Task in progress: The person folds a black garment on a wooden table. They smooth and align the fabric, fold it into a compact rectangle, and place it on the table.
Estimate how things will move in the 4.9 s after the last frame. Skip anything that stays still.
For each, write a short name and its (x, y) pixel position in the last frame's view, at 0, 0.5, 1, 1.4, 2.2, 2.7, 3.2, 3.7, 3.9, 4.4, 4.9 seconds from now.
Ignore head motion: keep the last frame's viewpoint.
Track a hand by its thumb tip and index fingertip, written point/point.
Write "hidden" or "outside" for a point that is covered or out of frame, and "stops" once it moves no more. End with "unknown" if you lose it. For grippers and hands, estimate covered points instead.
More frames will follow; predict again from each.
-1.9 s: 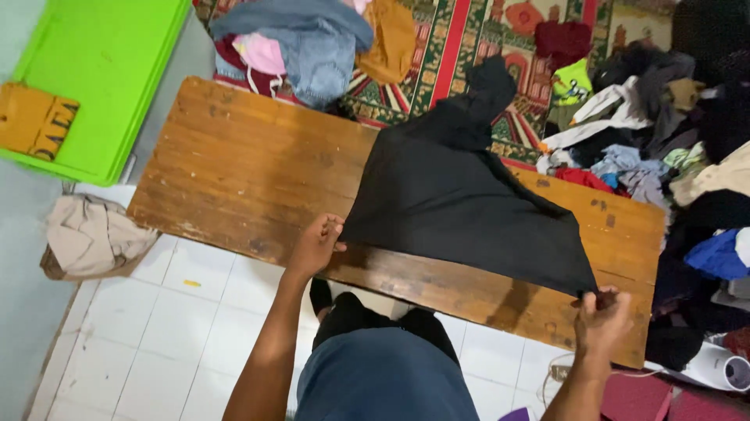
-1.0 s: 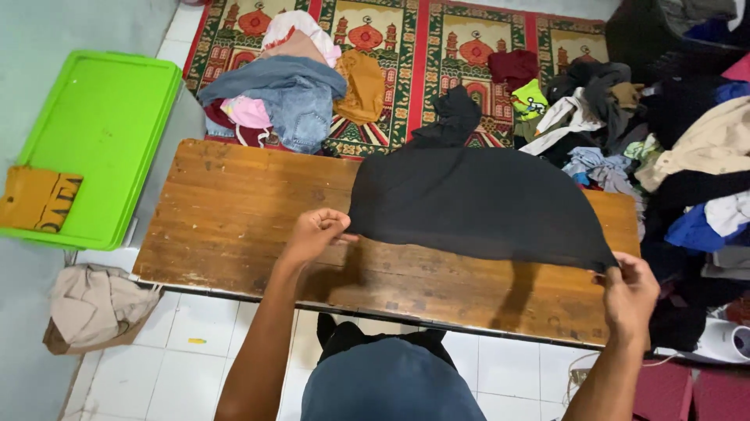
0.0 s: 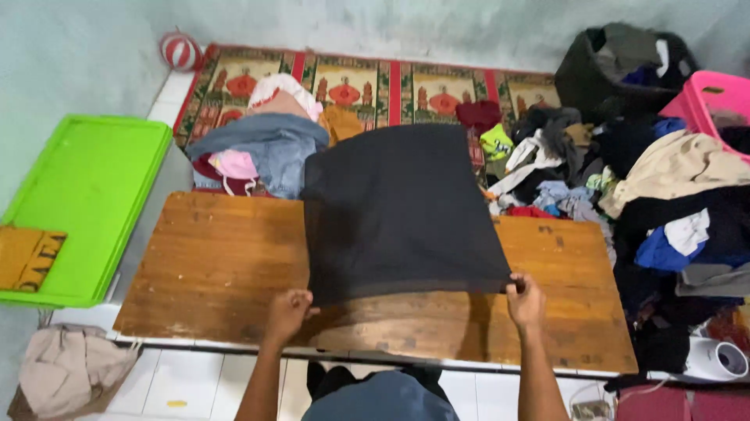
black garment: (398, 216) (397, 241) (388, 222) (397, 236) (511, 362) (421, 240) (363, 238) (346, 244) (342, 242) (338, 249) (361, 235)
left hand: (312, 303)/(314, 300) (328, 308)/(331, 301) (408, 314)/(396, 312) (410, 305)/(399, 299) (371, 227)/(384, 226) (188, 194)/(195, 178) (146, 319)/(145, 318) (172, 353)/(167, 352) (174, 351)/(165, 353) (111, 343)/(124, 344) (83, 314)/(93, 324)
right hand: (508, 286)/(509, 277) (527, 309)/(518, 303) (418, 309)/(403, 322) (425, 356)/(427, 364) unknown

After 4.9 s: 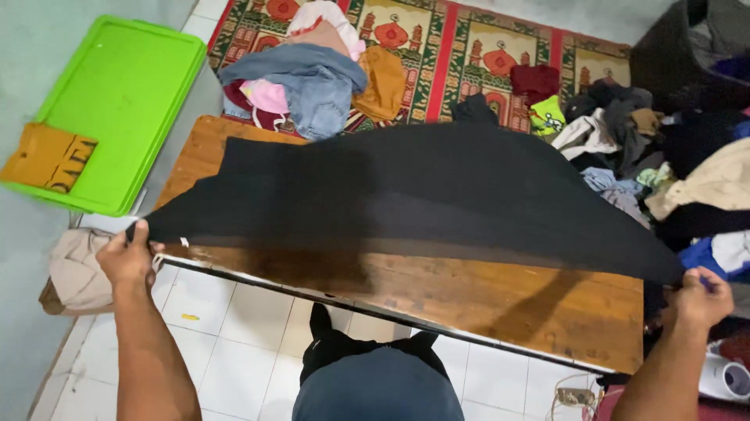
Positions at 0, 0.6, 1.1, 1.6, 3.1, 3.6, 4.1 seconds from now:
black garment: (416, 193) (446, 220) (458, 178) (437, 181) (400, 210) (401, 222) (400, 222)
left hand: (139, 225)/(147, 235) (172, 250)/(169, 245) (143, 216)/(146, 209) (183, 250)/(185, 242) (208, 249)/(203, 232) (210, 259)/(189, 253) (204, 266)/(182, 259)
right hand: (695, 272)/(698, 270) (704, 309)/(708, 308) outside (681, 298)/(681, 297) (424, 231)/(432, 217) (370, 293)/(372, 279) (372, 282)/(371, 280)

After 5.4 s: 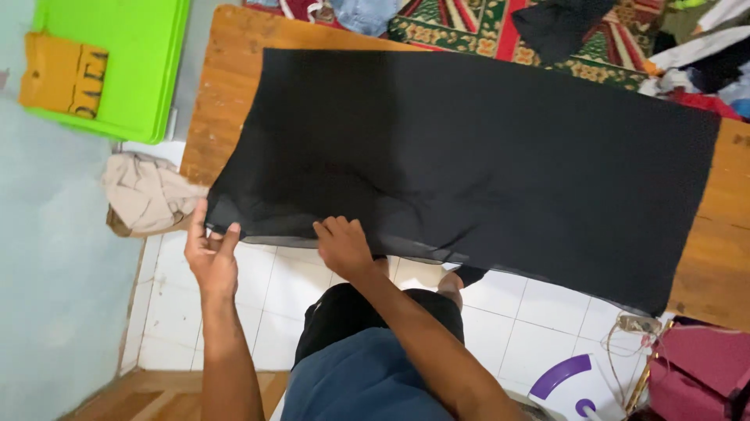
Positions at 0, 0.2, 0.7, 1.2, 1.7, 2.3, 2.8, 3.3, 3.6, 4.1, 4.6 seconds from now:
black garment: (469, 164) (454, 159) (440, 156) (447, 161) (454, 156) (469, 156) (559, 175) (606, 182) (602, 177) (585, 176) (578, 189)
left hand: (234, 230)/(198, 207) (232, 235)/(195, 213) (232, 238)/(197, 215) (292, 251)/(270, 218) (273, 150)/(284, 159) (277, 69)/(273, 59) (540, 56)/(521, 12) (733, 183)/outside (714, 211)/(743, 185) (498, 232)/(479, 216) (482, 248)/(468, 258)
right hand: (318, 244)/(313, 225) (323, 239)/(318, 232) (311, 259)/(314, 251) (282, 244)/(273, 222) (300, 255)/(283, 244) (343, 241)/(337, 241) (512, 284)/(506, 281) (661, 316)/(662, 313) (660, 317)/(661, 319) (656, 307)/(663, 320) (654, 302)/(652, 313)

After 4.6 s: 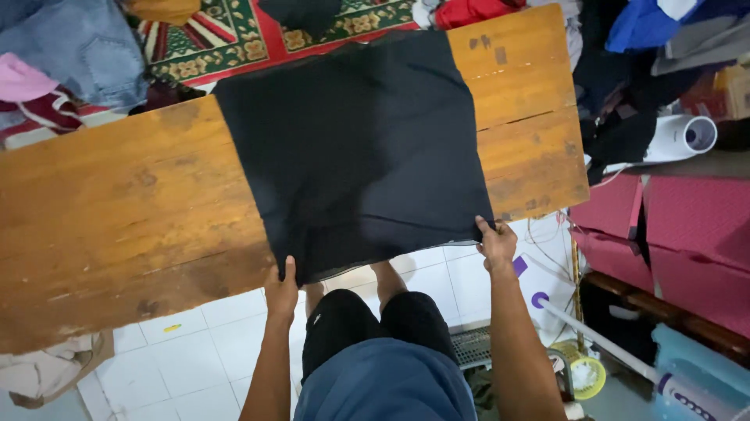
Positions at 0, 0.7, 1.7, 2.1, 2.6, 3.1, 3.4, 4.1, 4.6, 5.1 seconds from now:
black garment: (357, 152) (344, 163) (257, 201) (240, 222) (216, 228) (215, 227) (215, 230) (215, 229) (226, 223) (232, 222)
left hand: (293, 258)/(292, 270) (231, 280)/(226, 280) (306, 337)/(310, 318) (259, 357)/(270, 354) (163, 363)/(178, 357) (141, 360)/(154, 357) (137, 362)/(151, 358) (150, 359)/(165, 352) (157, 357)/(168, 349) (153, 353)/(165, 346)
right hand: (478, 215)/(486, 223) (460, 245)/(470, 237) (328, 222)/(329, 216) (242, 177)/(233, 157) (262, 203)/(259, 198) (261, 187)/(261, 180) (288, 208)/(286, 201) (265, 245)/(259, 248) (288, 254)/(283, 251) (292, 215)/(298, 210)

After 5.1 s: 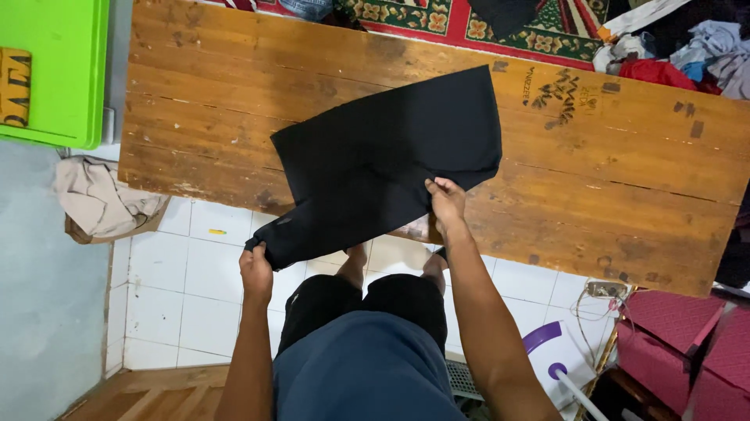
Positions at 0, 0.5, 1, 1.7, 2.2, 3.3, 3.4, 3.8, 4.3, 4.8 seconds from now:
black garment: (381, 161) (381, 161) (378, 179) (443, 91) (557, 37) (399, 169) (399, 178) (390, 146) (386, 132) (419, 140)
left hand: (262, 242)/(269, 241) (247, 233)/(251, 230) (185, 220)/(195, 209) (91, 116)/(132, 140) (19, 69)/(82, 70) (319, 273)/(322, 279) (317, 265)/(321, 272) (279, 161)/(288, 174) (279, 141)/(283, 153) (322, 113)/(318, 119)
right hand: (428, 182)/(434, 180) (454, 172)/(465, 164) (565, 194)/(580, 185) outside outside (540, 236)/(532, 230) (539, 232)/(531, 227) (488, 71)/(497, 60) (480, 55)/(479, 52) (530, 83)/(531, 79)

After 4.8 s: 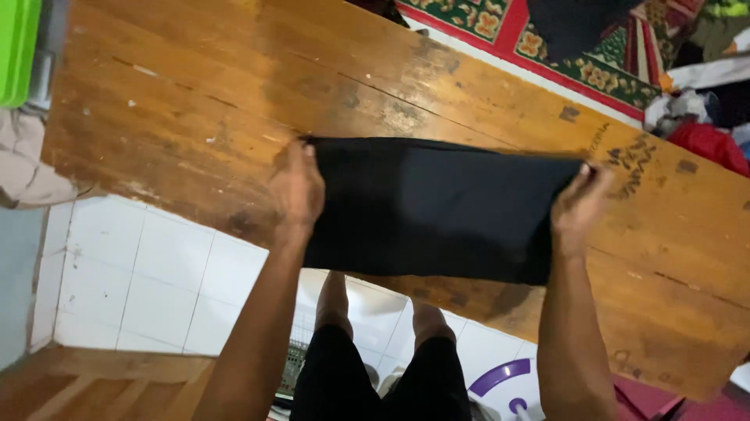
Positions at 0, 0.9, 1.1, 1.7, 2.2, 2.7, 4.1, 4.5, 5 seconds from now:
black garment: (431, 210) (473, 221) (467, 226) (465, 222) (505, 252) (647, 303) (471, 204) (453, 214) (453, 214)
left hand: (310, 150)/(303, 153) (386, 138)/(363, 106) (378, 132)/(364, 113) (367, 146)/(369, 139) (338, 188)/(337, 179) (324, 278)/(322, 279) (351, 112)/(345, 97) (396, 194)/(393, 162) (415, 221)/(416, 185)
right hand: (586, 169)/(589, 165) (610, 223)/(622, 220) (600, 224)/(615, 224) (599, 228)/(617, 220) (690, 311)/(703, 316) outside (631, 188)/(636, 185) (577, 273)/(609, 256) (526, 280)/(548, 257)

